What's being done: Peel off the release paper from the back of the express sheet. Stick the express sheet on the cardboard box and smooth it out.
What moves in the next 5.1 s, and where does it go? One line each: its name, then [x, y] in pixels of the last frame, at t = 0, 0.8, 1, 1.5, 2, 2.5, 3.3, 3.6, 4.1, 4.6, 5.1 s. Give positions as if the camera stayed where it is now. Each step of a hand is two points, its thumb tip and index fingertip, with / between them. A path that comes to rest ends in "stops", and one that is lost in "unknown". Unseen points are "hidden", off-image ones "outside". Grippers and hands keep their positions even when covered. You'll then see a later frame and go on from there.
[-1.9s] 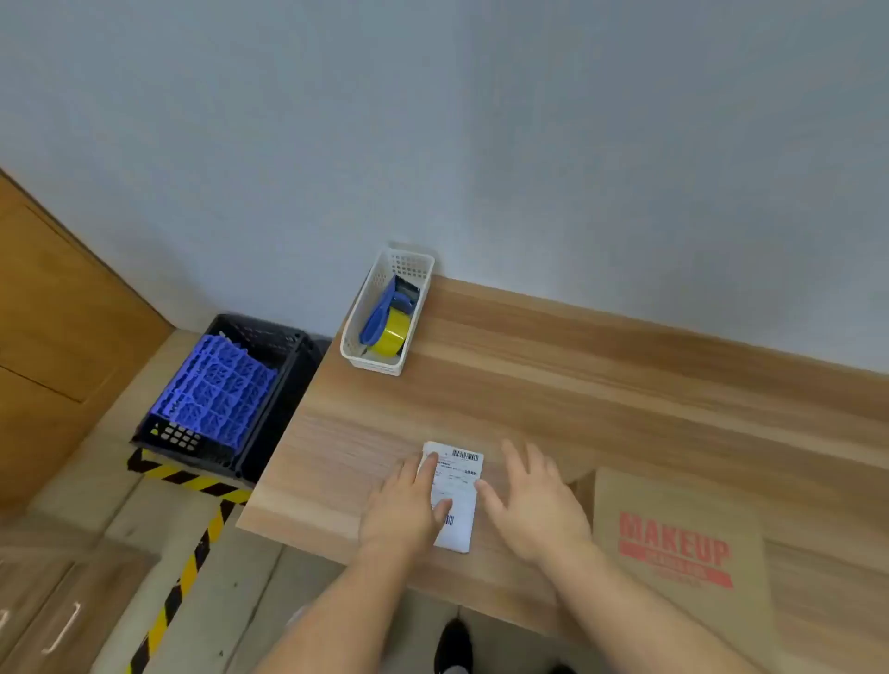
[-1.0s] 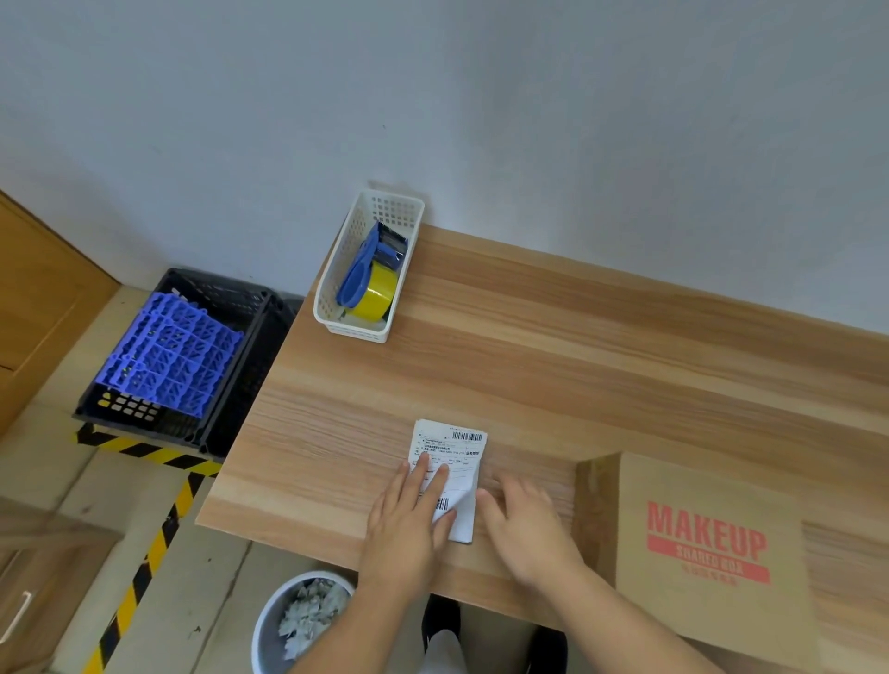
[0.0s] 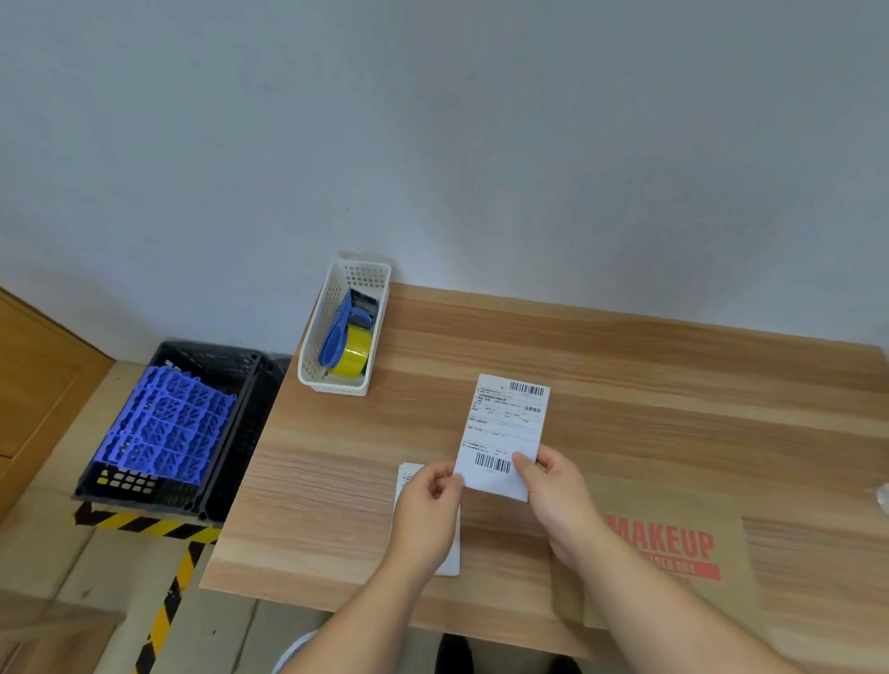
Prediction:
white printed express label: [501, 435] [503, 439] [503, 445] [496, 454] [486, 518] [479, 471] [514, 446] [528, 434] [591, 416] [570, 434] [602, 450]
translucent white release paper: hidden hidden hidden hidden hidden [454, 455] [454, 465] [429, 452] [384, 479] [459, 500] [588, 491]
left hand: [457, 476]/[462, 471] [467, 484]/[469, 485] [467, 490]/[469, 490] [471, 486]/[479, 487] [472, 482]/[484, 486] [464, 477]/[472, 483] [406, 475]/[411, 488] [367, 478]/[373, 486] [382, 497]/[387, 503] [426, 504]/[426, 490] [540, 447]/[543, 459]
right hand: [516, 457]/[503, 450] [522, 456]/[510, 445] [523, 460]/[510, 450] [518, 473]/[526, 461] [472, 480]/[474, 484] [498, 460]/[492, 472] [569, 410]/[560, 423] [596, 399]/[589, 410] [623, 385]/[613, 399] [620, 414]/[609, 427] [643, 433]/[635, 447]

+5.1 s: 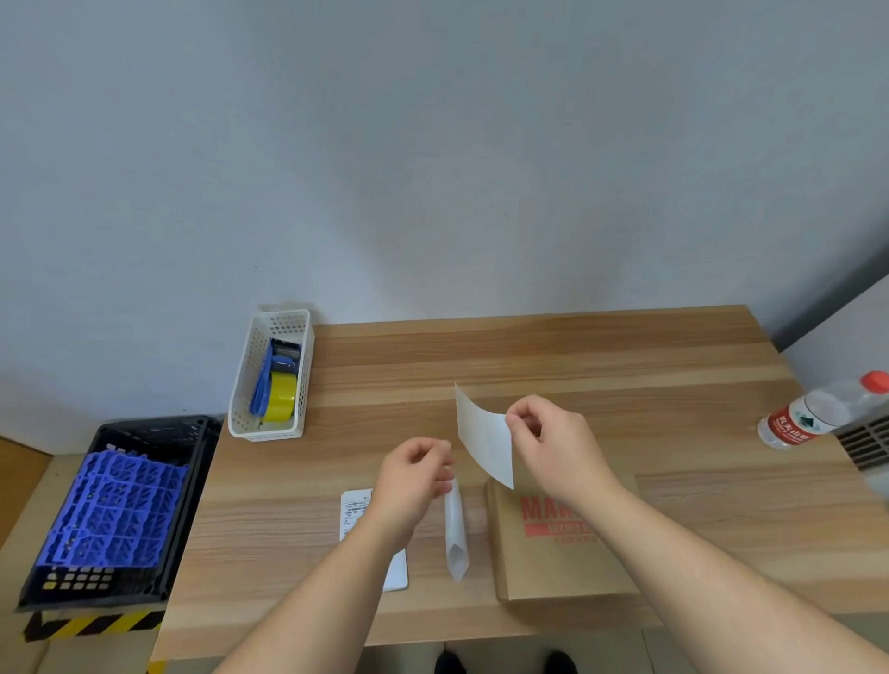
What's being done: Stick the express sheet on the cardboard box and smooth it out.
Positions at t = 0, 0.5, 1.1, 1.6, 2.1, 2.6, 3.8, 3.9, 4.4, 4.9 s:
white printed express label: [485, 438] [514, 436] [556, 481] [566, 500] [600, 515] [579, 517] stops
left hand: [443, 448]/[448, 458] [504, 444]/[508, 441] [537, 481]/[543, 475] [551, 498]/[555, 492] [528, 509]/[518, 480] [532, 527]/[515, 480] [531, 526]/[515, 480] [533, 527]/[517, 481] [564, 498]/[567, 456] [544, 496]/[539, 455]
right hand: [514, 417]/[508, 429] [520, 485]/[514, 481] [604, 471]/[596, 475] [605, 490]/[604, 497] [640, 507]/[638, 517] [618, 505]/[615, 515] [628, 517]/[628, 526] [626, 513]/[628, 524] [595, 500]/[575, 466] [614, 509]/[595, 476]

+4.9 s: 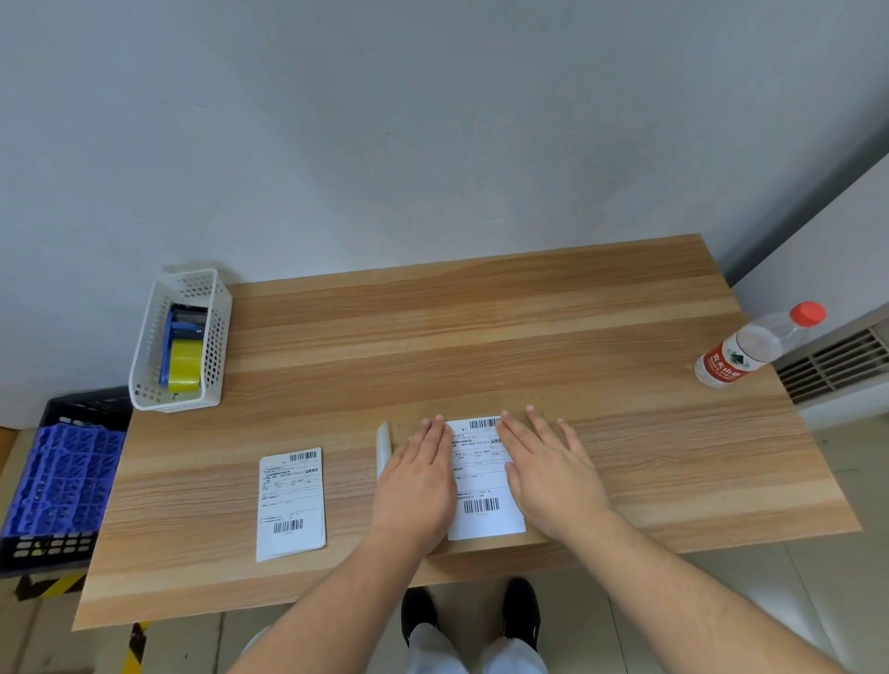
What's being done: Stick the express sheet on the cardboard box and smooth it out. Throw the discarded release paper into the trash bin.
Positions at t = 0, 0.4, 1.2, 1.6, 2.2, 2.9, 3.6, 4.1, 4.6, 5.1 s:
translucent white release paper: [383, 456] [383, 456] [383, 456] [383, 456] [383, 456] [383, 456] [383, 456] [383, 456] [383, 456] [278, 457]
left hand: [443, 456]/[442, 413] [467, 483]/[472, 437] [476, 525]/[475, 478] [445, 531]/[447, 492] [473, 554]/[475, 502] [477, 597]/[486, 543] [434, 587]/[443, 550] [390, 500]/[375, 458] [289, 493]/[282, 465] [252, 512]/[247, 484]
right hand: [514, 465]/[505, 431] [499, 486]/[485, 450] [504, 523]/[491, 487] [534, 521]/[521, 487] [522, 559]/[501, 521] [528, 584]/[504, 542] [536, 563]/[523, 536] [415, 517]/[420, 479] [327, 469]/[346, 447] [346, 485]/[364, 469]

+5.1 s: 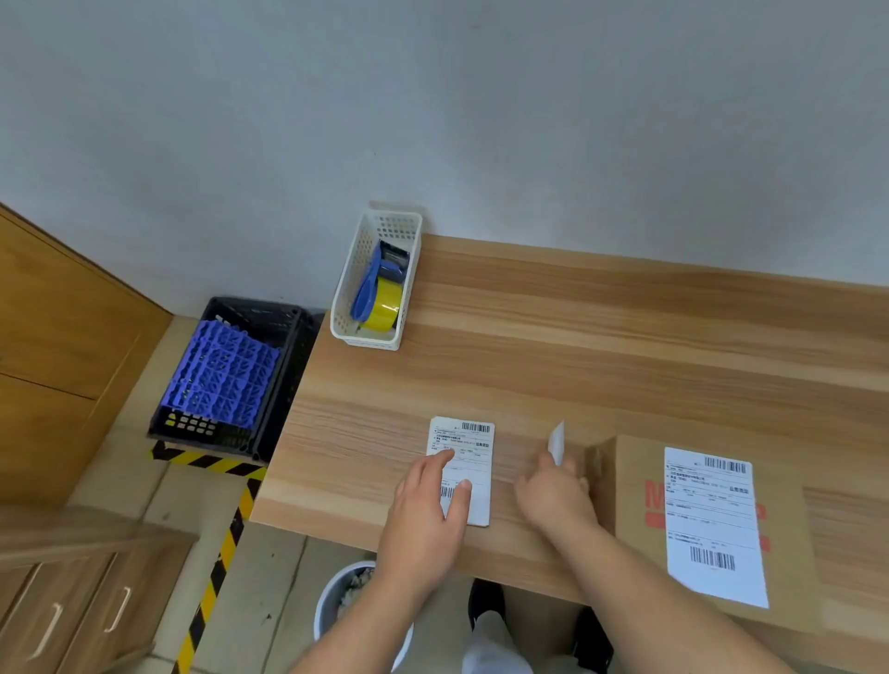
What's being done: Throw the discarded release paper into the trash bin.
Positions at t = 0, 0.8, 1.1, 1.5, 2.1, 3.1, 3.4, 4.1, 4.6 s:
translucent white release paper: [557, 445] [505, 486] [484, 501] [448, 533] [377, 625] outside outside outside hidden
left hand: [460, 479]/[451, 446] [502, 510]/[494, 458] [489, 515]/[486, 462] [454, 535]/[455, 526] [385, 632]/[380, 604] outside outside outside outside/[310, 665]
right hand: [530, 475]/[541, 462] [510, 489]/[509, 446] [499, 498]/[486, 478] [452, 524]/[454, 524] [395, 606]/[400, 581] outside outside [321, 635]/[324, 633] [326, 621]/[332, 620]

